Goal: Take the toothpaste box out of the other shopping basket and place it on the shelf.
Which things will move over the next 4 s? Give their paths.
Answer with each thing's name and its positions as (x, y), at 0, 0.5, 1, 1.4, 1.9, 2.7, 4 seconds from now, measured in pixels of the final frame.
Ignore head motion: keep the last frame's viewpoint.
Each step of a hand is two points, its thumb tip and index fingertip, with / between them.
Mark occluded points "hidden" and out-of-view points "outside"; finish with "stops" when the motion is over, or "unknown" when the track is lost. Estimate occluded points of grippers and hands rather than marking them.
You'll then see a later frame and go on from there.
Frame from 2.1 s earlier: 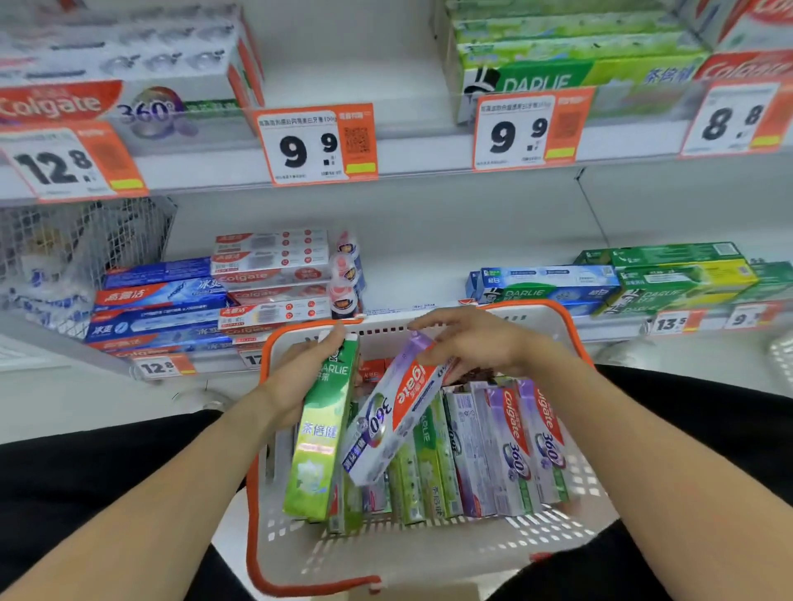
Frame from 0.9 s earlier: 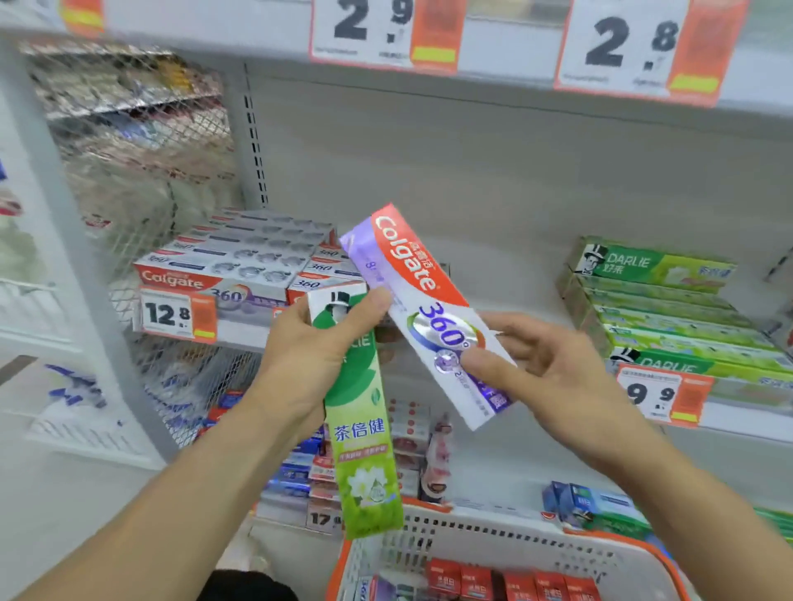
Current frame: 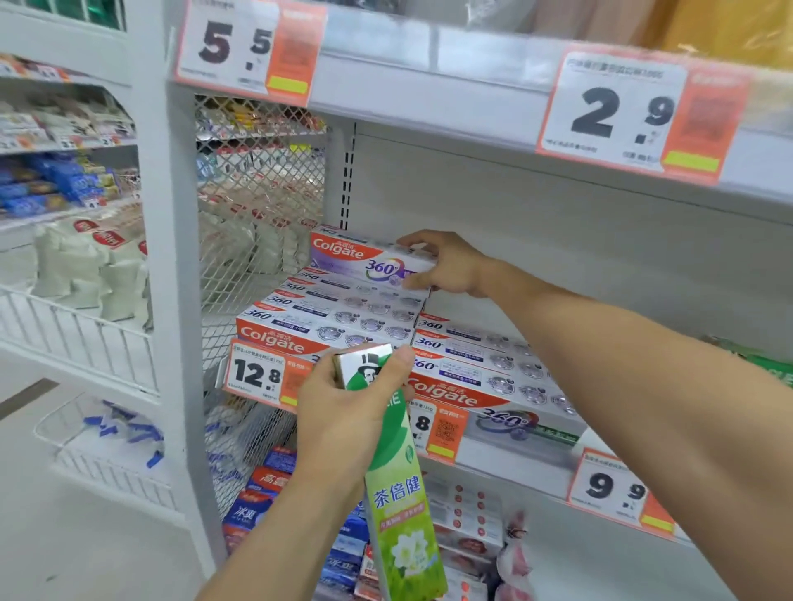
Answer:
green Darlie toothpaste box: (396, 483) (402, 491) (604, 534) outside outside outside outside
left hand: (416, 355)/(392, 356) (429, 361)/(405, 363) (591, 363)/(562, 382) outside/(744, 462) outside (738, 390)/(695, 356) outside
right hand: (404, 287)/(399, 247) (422, 257)/(427, 230) outside/(619, 565) outside outside outside outside

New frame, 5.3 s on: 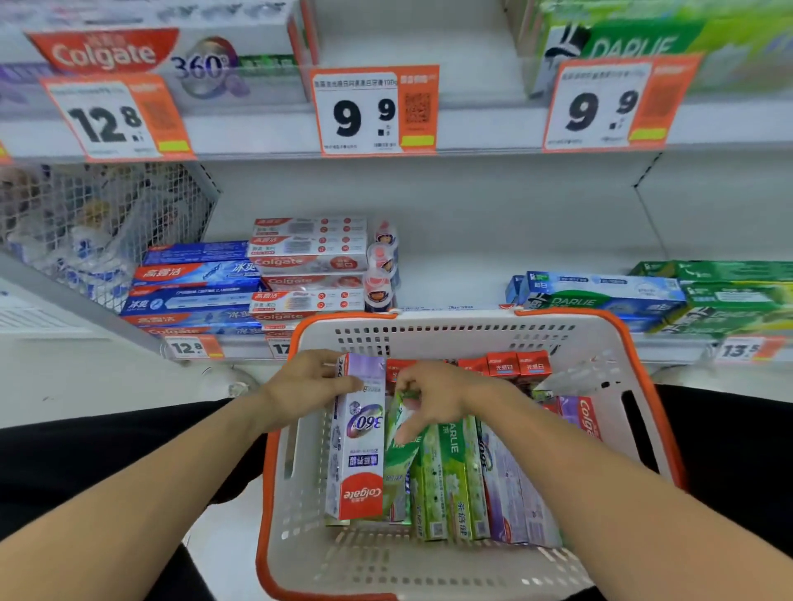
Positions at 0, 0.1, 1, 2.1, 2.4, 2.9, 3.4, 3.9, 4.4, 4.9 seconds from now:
purple and white Colgate 360 box: (362, 434) (362, 420) (330, 386) (443, 222) (444, 123) (438, 132) (467, 158) (450, 133) (466, 121) (465, 137)
green Darlie toothpaste box: (401, 449) (413, 417) (392, 361) (562, 202) outside outside outside outside stops
left hand: (359, 382)/(359, 370) (359, 355)/(364, 365) (390, 345)/(369, 304) (520, 123)/(481, 81) (547, 4)/(469, 7) (554, 20)/(468, 21) (568, 56)/(508, 47) outside/(459, 22) (434, 23)/(480, 126) (451, 221)/(462, 160)
right hand: (393, 440)/(400, 400) (403, 404)/(416, 371) (414, 308)/(403, 305) (572, 228)/(545, 153) outside outside outside (516, 86)/(528, 49) (536, 183)/(538, 100) (624, 70)/(648, 16)

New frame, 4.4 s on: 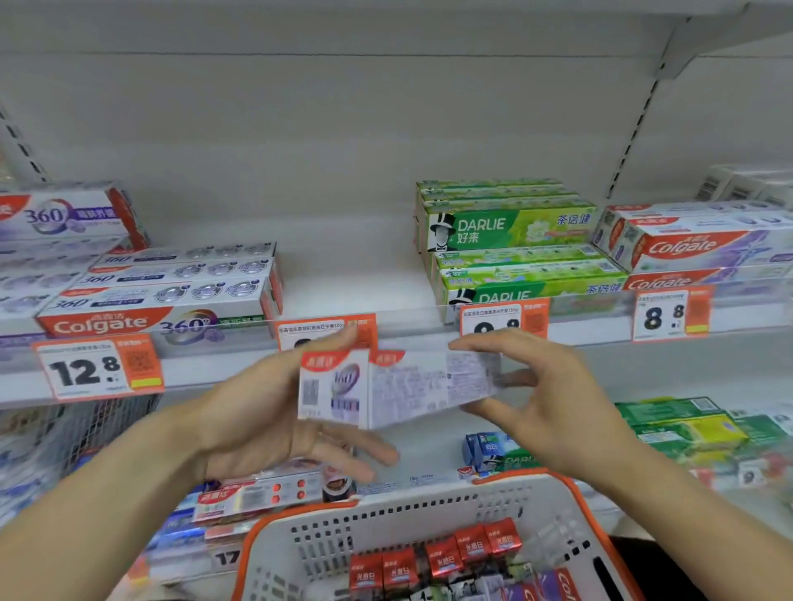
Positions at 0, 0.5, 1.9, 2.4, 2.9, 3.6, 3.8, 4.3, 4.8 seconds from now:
purple and white Colgate 360 box: (396, 384) (398, 383) (47, 215) (59, 221) (56, 221) (63, 223) stops
left hand: (367, 339)/(408, 370) (395, 451)/(399, 386) (104, 318)/(84, 295) (74, 314)/(49, 259) (94, 310)/(50, 257) (357, 496)/(351, 481) outside/(366, 591) outside/(386, 586) outside
right hand: (459, 399)/(447, 347) (496, 341)/(503, 301) (36, 216)/(54, 170) (60, 231)/(53, 181) (61, 233)/(45, 174) (403, 549)/(391, 542) outside outside outside

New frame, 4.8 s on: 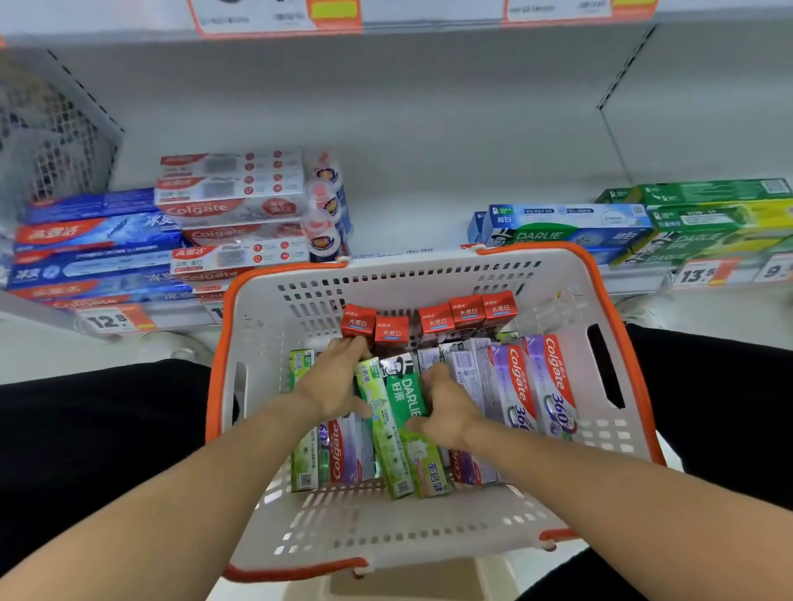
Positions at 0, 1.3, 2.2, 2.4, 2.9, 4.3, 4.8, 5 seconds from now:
green Darlie toothpaste box: (415, 424) (486, 147) outside outside stops
green Darlie toothpaste box: (384, 427) (431, 237) outside outside hidden outside outside outside
left hand: (374, 417)/(368, 362) (388, 50)/(380, 82) outside outside outside outside outside outside
right hand: (408, 422)/(421, 385) (489, 192)/(465, 91) outside outside unknown

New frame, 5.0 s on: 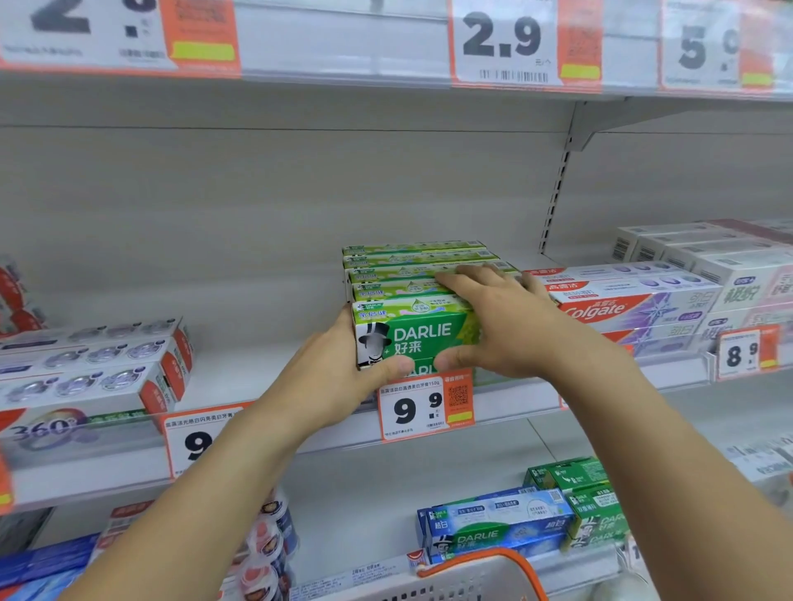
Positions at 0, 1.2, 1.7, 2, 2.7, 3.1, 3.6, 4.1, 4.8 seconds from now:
green Darlie toothpaste box: (434, 330) (459, 328) stops
Colgate 360 box with green label: outside outside outside outside outside outside outside (255, 530) (113, 303)
left hand: (413, 355)/(389, 304) outside outside outside outside outside (343, 571)/(336, 572) (176, 456)/(219, 462) outside
right hand: (428, 360)/(430, 264) outside outside outside outside outside/(428, 564) (356, 588)/(374, 487) (329, 563)/(327, 478) (141, 311)/(145, 278)

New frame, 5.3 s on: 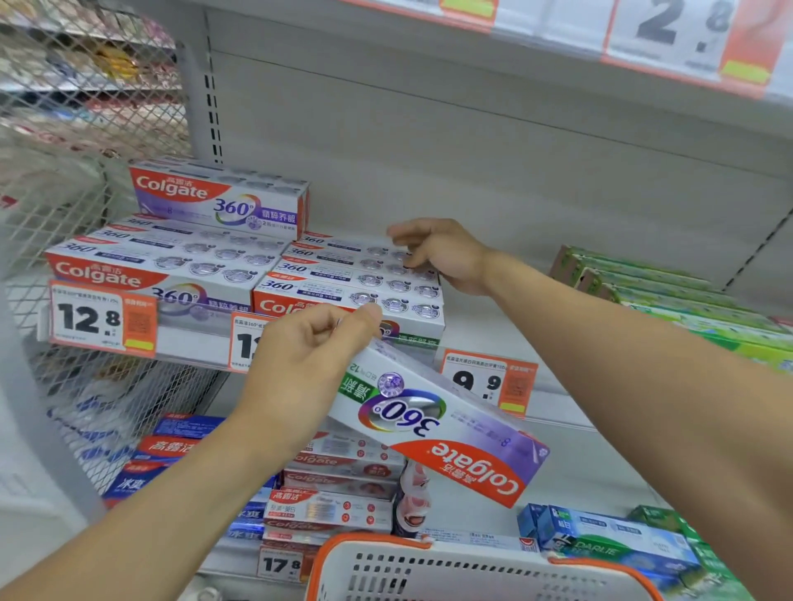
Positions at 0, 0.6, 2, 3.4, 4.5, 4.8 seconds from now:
Colgate 360 box with green label: (434, 424) (501, 362) (379, 227) (369, 225) hidden hidden
left hand: (392, 298)/(368, 340) (432, 399)/(421, 367) (364, 327)/(357, 292) (381, 325)/(372, 272) outside outside
right hand: (409, 267)/(388, 238) (567, 295)/(548, 289) (402, 240)/(396, 212) (475, 268)/(471, 251) outside outside

